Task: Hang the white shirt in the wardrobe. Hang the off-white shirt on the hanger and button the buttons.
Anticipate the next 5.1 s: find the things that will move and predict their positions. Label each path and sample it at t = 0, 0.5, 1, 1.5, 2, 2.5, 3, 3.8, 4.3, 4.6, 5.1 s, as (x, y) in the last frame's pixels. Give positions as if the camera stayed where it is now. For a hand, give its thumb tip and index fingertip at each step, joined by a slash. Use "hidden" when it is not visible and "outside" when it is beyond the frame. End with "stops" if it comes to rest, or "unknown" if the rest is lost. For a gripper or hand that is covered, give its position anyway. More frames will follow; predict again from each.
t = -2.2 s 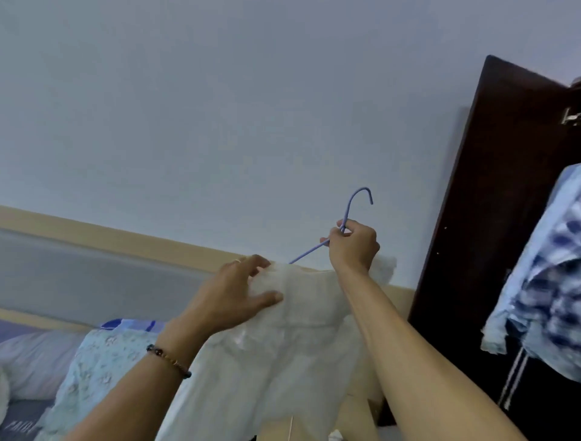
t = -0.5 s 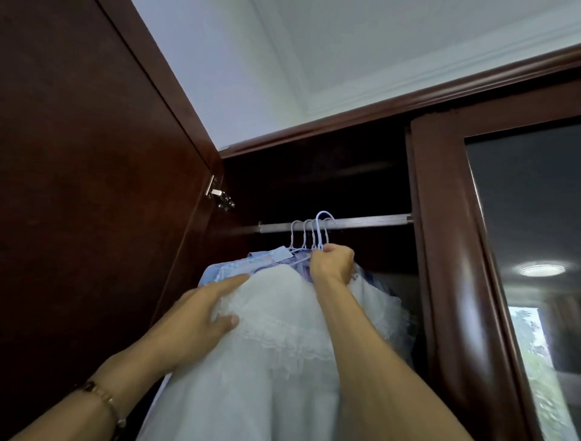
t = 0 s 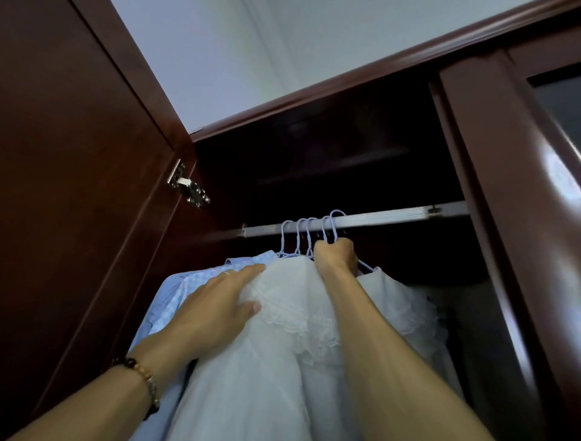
white lace-collared shirt: (295, 355) outside hidden hidden hidden hidden hidden hidden hidden hidden hidden
left hand: (261, 297)/(266, 257) (121, 415)/(126, 358) unknown
right hand: (319, 246)/(326, 246) (259, 289)/(269, 275) unknown

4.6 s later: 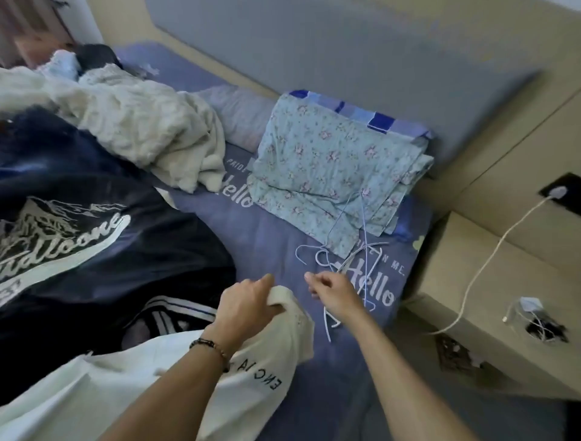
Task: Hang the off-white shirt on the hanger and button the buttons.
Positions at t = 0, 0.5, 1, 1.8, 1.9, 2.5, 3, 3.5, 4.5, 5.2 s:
off-white button shirt with black lettering: (182, 386) (244, 327) (208, 346) hidden outside outside hidden hidden hidden hidden
light blue wire hanger: (338, 247) (333, 246) (298, 247) (144, 170) hidden hidden hidden hidden hidden hidden
left hand: (286, 299)/(267, 288) (284, 277)/(274, 275) (258, 271)/(260, 274) unknown
right hand: (302, 277)/(310, 294) (322, 262)/(327, 238) (303, 246)/(300, 245) unknown

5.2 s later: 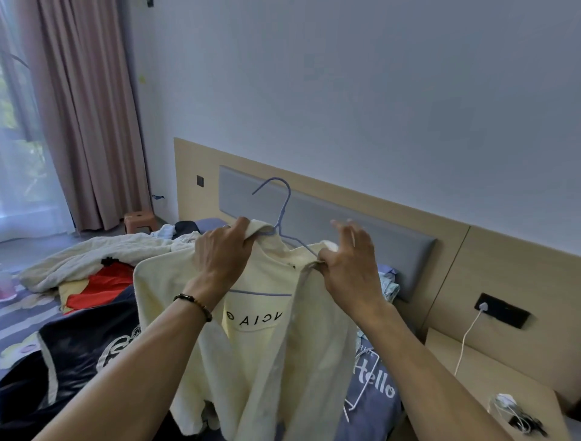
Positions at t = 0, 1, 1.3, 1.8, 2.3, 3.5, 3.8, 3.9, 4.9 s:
off-white button shirt with black lettering: (259, 336) (283, 350) (286, 356) (288, 360) (284, 370) outside outside outside outside
light blue wire hanger: (277, 234) (294, 254) (288, 263) (283, 264) (274, 269) (368, 267) (274, 320) (245, 373) (167, 409)
left hand: (251, 230)/(242, 233) (272, 287)/(268, 292) (272, 288)/(277, 289) (273, 295)/(277, 291) (275, 294)/(277, 294) (369, 296)/(369, 308) (282, 357)/(288, 365) (250, 406)/(252, 420) outside
right hand: (320, 266)/(324, 265) (291, 270)/(302, 285) (285, 280)/(288, 292) (281, 281)/(285, 296) (276, 286)/(281, 294) (450, 263)/(420, 277) (340, 303)/(336, 311) (304, 350)/(294, 349) outside

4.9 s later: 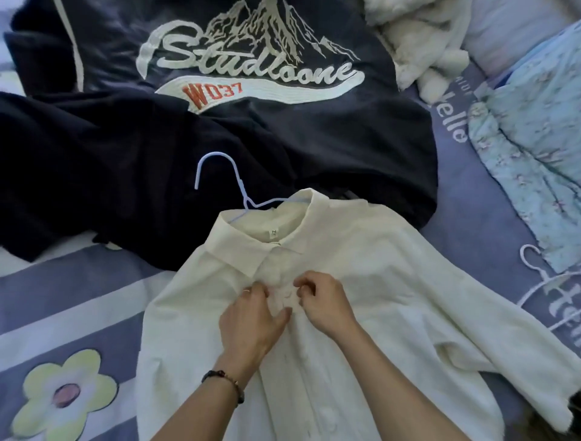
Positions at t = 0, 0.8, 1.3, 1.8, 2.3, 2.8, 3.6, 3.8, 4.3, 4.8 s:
off-white button shirt with black lettering: (304, 327) (312, 341) (315, 339) (316, 335) (317, 342) (314, 342) (319, 360) (318, 359) (316, 358) (315, 354)
left hand: (290, 301)/(268, 291) (283, 302)/(286, 312) (287, 302)/(291, 306) (289, 300)/(290, 306) (290, 298)/(291, 304) (287, 347)/(281, 349) (315, 378)/(316, 384) (314, 382)/(308, 383) (308, 373)/(312, 378) (312, 364)/(313, 378)
right hand: (306, 289)/(290, 287) (293, 296)/(291, 302) (297, 298)/(292, 300) (293, 298)/(291, 303) (300, 301)/(298, 308) (308, 359)/(302, 355) (316, 373)/(316, 380) (316, 369)/(317, 376) (316, 372)/(315, 379) (315, 367)/(312, 368)

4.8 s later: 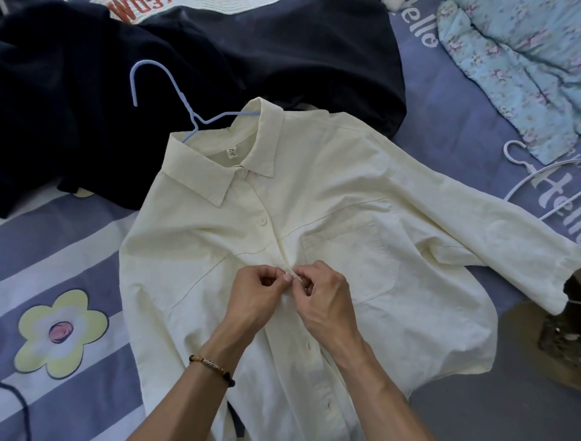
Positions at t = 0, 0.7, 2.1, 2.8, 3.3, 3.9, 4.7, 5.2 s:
off-white button shirt with black lettering: (290, 264) (297, 274) (301, 287) (305, 294) (302, 292) (319, 304) (316, 296) (313, 292)
left hand: (289, 274)/(291, 285) (286, 317)/(284, 301) (315, 342)/(323, 353) (333, 355)/(314, 367) (334, 428)/outside (387, 407)/(392, 423) (384, 391)/(387, 403) (379, 384)/(383, 397)
right hand: (292, 274)/(290, 278) (306, 354)/(284, 353) (319, 354)/(318, 349) (328, 382)/(329, 400) (349, 399)/(353, 400) (382, 403)/(388, 410) (391, 398)/(387, 399) (397, 396)/(384, 386)

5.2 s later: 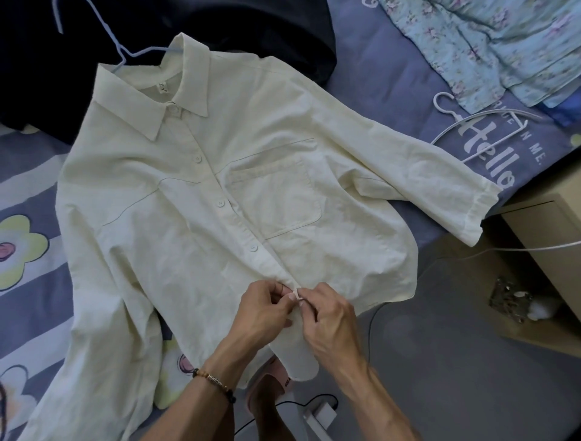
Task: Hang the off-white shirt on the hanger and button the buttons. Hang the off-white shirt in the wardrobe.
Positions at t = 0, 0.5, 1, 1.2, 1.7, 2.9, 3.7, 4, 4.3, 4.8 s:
off-white button shirt with black lettering: (231, 209) (226, 205) (199, 172) (200, 162) (194, 99) hidden hidden hidden hidden hidden
light blue wire hanger: (121, 50) (121, 50) (121, 50) (122, 52) outside hidden hidden hidden hidden hidden
left hand: (292, 292)/(294, 301) (279, 266)/(280, 267) (130, 105)/(104, 79) (112, 81)/(108, 86) outside unknown
right hand: (303, 297)/(294, 292) (322, 283)/(322, 296) (190, 99)/(193, 90) (164, 65)/(167, 53) outside unknown

